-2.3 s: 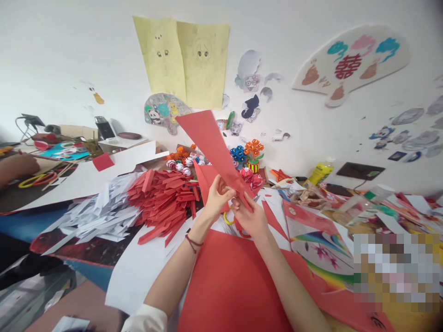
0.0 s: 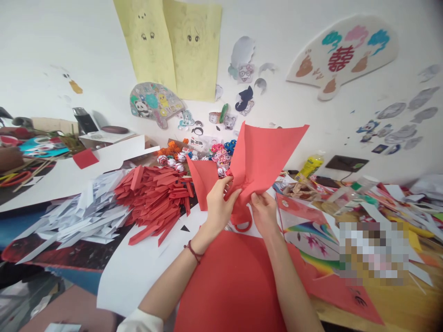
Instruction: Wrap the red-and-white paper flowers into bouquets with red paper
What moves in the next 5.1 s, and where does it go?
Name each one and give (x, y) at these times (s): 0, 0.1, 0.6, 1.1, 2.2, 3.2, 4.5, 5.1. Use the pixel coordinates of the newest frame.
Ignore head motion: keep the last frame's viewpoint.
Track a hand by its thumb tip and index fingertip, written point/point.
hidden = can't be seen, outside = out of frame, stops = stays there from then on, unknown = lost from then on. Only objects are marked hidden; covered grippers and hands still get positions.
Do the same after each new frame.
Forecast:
gathered red paper wrapper: (258, 168) (258, 166) (260, 165) (259, 163) (271, 170) (246, 176) (238, 177) (239, 187)
left hand: (239, 189)/(234, 179) (237, 189)/(234, 180) (237, 190)/(237, 182) (239, 191)/(238, 182) (248, 199)/(248, 201) (249, 193)/(240, 182) (249, 195)/(242, 193) (252, 199)/(246, 191)

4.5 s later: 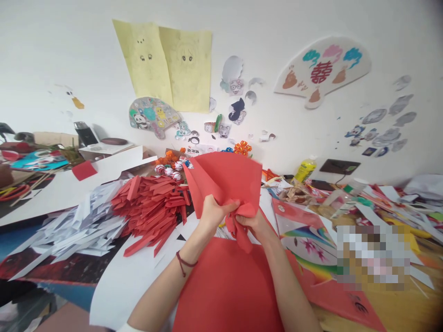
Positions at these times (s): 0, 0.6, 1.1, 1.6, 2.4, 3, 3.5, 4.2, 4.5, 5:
gathered red paper wrapper: (230, 184) (232, 193) (234, 184) (230, 177) (293, 185) (261, 175) (271, 174) (255, 170) (251, 165) (252, 164)
left hand: (241, 201)/(235, 199) (244, 205)/(238, 198) (242, 201)/(232, 207) (231, 190)/(226, 205) (251, 210)/(249, 204) (247, 209)/(245, 209) (250, 217)/(246, 214) (236, 204)/(236, 202) (231, 202)/(231, 197) (235, 202)/(235, 198)

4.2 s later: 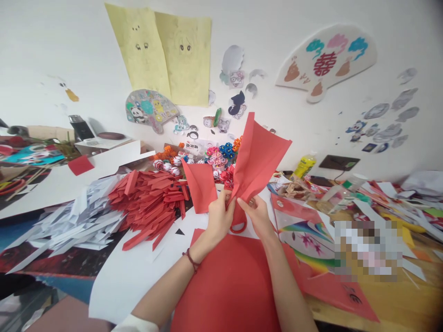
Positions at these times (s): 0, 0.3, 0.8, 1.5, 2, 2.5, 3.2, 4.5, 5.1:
gathered red paper wrapper: (255, 164) (250, 160) (252, 159) (236, 162) (233, 167) (232, 164) (239, 163) (271, 161) (261, 163)
left hand: (235, 199)/(235, 197) (230, 196)/(231, 192) (234, 197)/(234, 193) (230, 201)/(227, 184) (230, 203)/(232, 188) (231, 204)/(235, 190) (229, 203)/(236, 188) (233, 206)/(242, 196) (238, 212)/(251, 205)
right hand: (241, 199)/(241, 191) (239, 197)/(254, 186) (238, 198)/(239, 194) (240, 198)/(253, 181) (237, 201)/(246, 182) (237, 200)/(241, 187) (247, 191)/(247, 187) (254, 182)/(249, 184) (251, 184)/(248, 185)

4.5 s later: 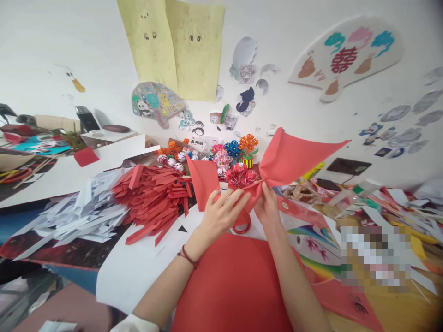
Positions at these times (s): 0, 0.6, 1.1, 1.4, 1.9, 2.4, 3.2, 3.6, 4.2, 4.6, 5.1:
gathered red paper wrapper: (282, 162) (271, 163) (291, 167) (295, 171) (279, 166) (278, 165) (320, 170) (319, 172) (318, 173) (292, 165) (286, 166)
left hand: (239, 206)/(249, 196) (245, 213)/(258, 207) (241, 202)/(244, 192) (235, 194)/(230, 201) (240, 192)/(242, 195) (256, 206)/(255, 202) (249, 224)/(244, 225) (246, 226)/(245, 233) (245, 228)/(240, 218) (244, 207)/(242, 212) (249, 208)/(251, 204)
right hand: (262, 183)/(257, 184) (258, 184)/(255, 185) (278, 182)/(276, 184) (284, 183)/(284, 182) (267, 190)/(265, 190) (265, 189)/(264, 191) (289, 185)/(289, 188) (289, 185)/(289, 190) (290, 185)/(291, 187) (273, 193)/(273, 191) (262, 195)/(264, 193)

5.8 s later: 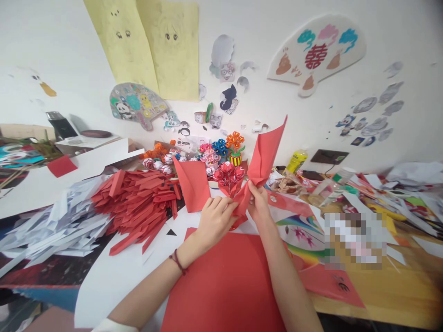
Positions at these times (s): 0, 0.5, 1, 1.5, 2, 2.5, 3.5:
gathered red paper wrapper: (262, 162) (253, 168) (249, 169) (258, 162) (230, 163) (218, 163) (200, 171)
left hand: (236, 214)/(236, 206) (233, 214)/(239, 209) (237, 221)/(244, 217) (230, 200)/(237, 203) (231, 197)/(236, 192) (222, 195)/(227, 198) (225, 203)/(223, 194)
right hand: (249, 182)/(254, 194) (246, 182)/(245, 186) (246, 182)/(246, 190) (255, 180)/(257, 184) (237, 190)/(241, 197) (227, 202)/(232, 193) (227, 203)/(230, 202)

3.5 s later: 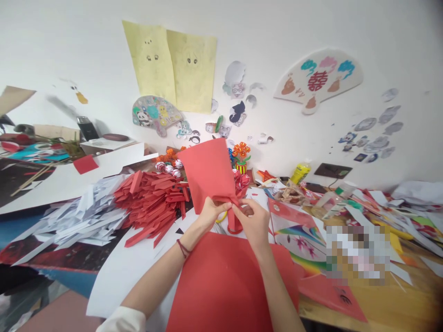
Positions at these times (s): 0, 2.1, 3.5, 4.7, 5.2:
gathered red paper wrapper: (212, 175) (227, 177) (225, 175) (232, 175) (233, 175)
left hand: (233, 205)/(232, 197) (221, 200)/(236, 192) (231, 201)/(237, 203) (230, 202)/(240, 208) (232, 200)/(244, 202)
right hand: (235, 205)/(237, 204) (240, 207)/(240, 202) (249, 209)/(245, 204) (247, 210)/(245, 201) unknown

